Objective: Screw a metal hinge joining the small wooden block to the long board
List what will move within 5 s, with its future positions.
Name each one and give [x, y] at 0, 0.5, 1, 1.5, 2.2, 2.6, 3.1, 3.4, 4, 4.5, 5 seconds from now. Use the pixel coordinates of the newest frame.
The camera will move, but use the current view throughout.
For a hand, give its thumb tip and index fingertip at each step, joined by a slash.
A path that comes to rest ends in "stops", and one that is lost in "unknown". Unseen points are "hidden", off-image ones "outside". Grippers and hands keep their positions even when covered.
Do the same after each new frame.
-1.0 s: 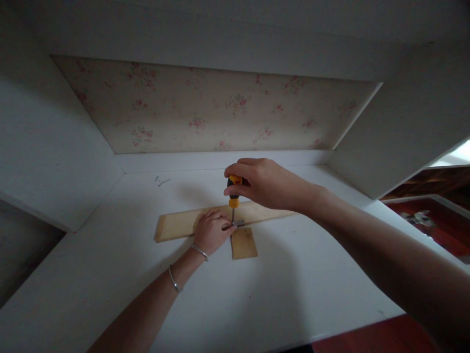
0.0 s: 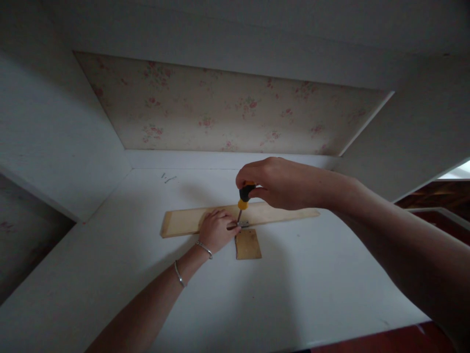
right hand: [252, 194]/[246, 195] [245, 189]/[247, 186] [248, 197]/[247, 190] [255, 196]/[246, 192] [242, 194]/[236, 181] [259, 194]/[244, 196] [242, 195]/[249, 187] [242, 197]/[237, 184] [257, 202]/[246, 201] [241, 195]/[249, 184] [243, 196]/[242, 188]

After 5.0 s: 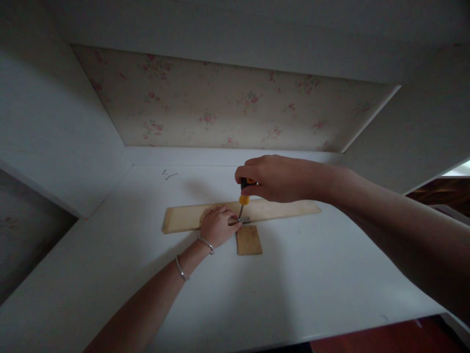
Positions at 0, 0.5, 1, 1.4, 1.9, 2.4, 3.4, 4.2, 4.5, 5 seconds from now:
right hand: [244, 193]/[243, 185] [241, 192]/[246, 180] [239, 198]/[239, 179] [245, 199]/[243, 184] [242, 195]/[247, 177] [242, 198]/[242, 179] [246, 203]/[243, 183] [242, 196]/[243, 179] [239, 194]/[240, 177] [240, 184]/[252, 176]

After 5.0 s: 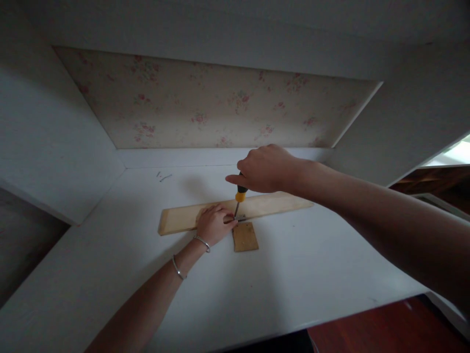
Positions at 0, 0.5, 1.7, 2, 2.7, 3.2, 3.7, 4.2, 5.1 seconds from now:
right hand: [232, 182]/[244, 174] [237, 189]/[239, 175] [237, 192]/[239, 176] [232, 189]/[237, 174] [235, 190]/[237, 173] [234, 185]/[247, 174] [238, 196]/[236, 178] [232, 187]/[243, 173] [240, 187]/[244, 175]

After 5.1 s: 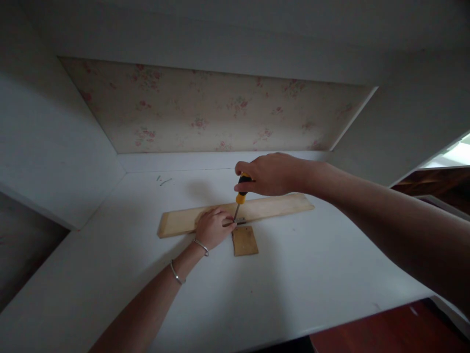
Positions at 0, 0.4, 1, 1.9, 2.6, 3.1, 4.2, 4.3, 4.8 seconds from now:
right hand: [239, 190]/[244, 178] [236, 191]/[235, 176] [230, 191]/[238, 177] [241, 192]/[239, 177] [237, 195]/[238, 177] stops

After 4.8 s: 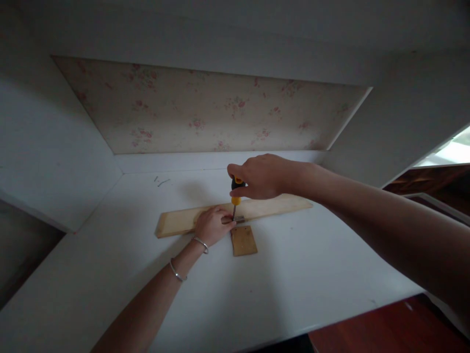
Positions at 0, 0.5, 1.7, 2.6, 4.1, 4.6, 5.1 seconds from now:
yellow and black screwdriver: [236, 200] [233, 199] [239, 201] [233, 202] [234, 187] [233, 191] [232, 190]
right hand: [232, 194]/[236, 178] [235, 189]/[231, 177] [228, 193]/[245, 180] [218, 198]/[229, 178] [221, 182]/[233, 173] [226, 183]/[230, 172] [224, 193]/[231, 178]

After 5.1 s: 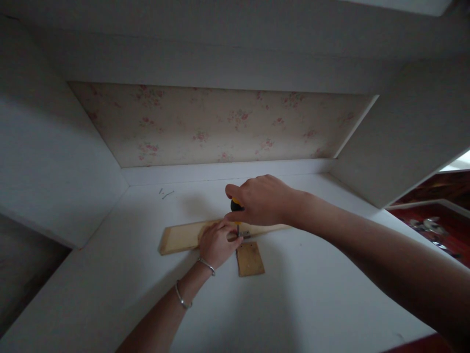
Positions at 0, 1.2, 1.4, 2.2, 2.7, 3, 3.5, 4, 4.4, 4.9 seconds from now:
yellow and black screwdriver: [236, 212] [287, 228] [286, 224] [279, 228] [276, 227] [262, 235] [263, 235] [261, 237] stops
small metal screw: [164, 196] hidden hidden [176, 206] [180, 201] [203, 208] [221, 215] [221, 219] [219, 217] [217, 217]
left hand: [240, 237]/[236, 234] [168, 197]/[164, 199] [165, 199]/[165, 199] [173, 206]/[174, 209] [177, 203]/[180, 204] [205, 214]/[205, 215] [220, 218]/[219, 216] stops
right hand: [228, 215]/[235, 198] [312, 219]/[311, 224] [311, 217]/[309, 224] [303, 221]/[302, 228] [301, 229]/[289, 231] [288, 249]/[275, 247] [288, 248]/[276, 242] [284, 248]/[274, 244] stops

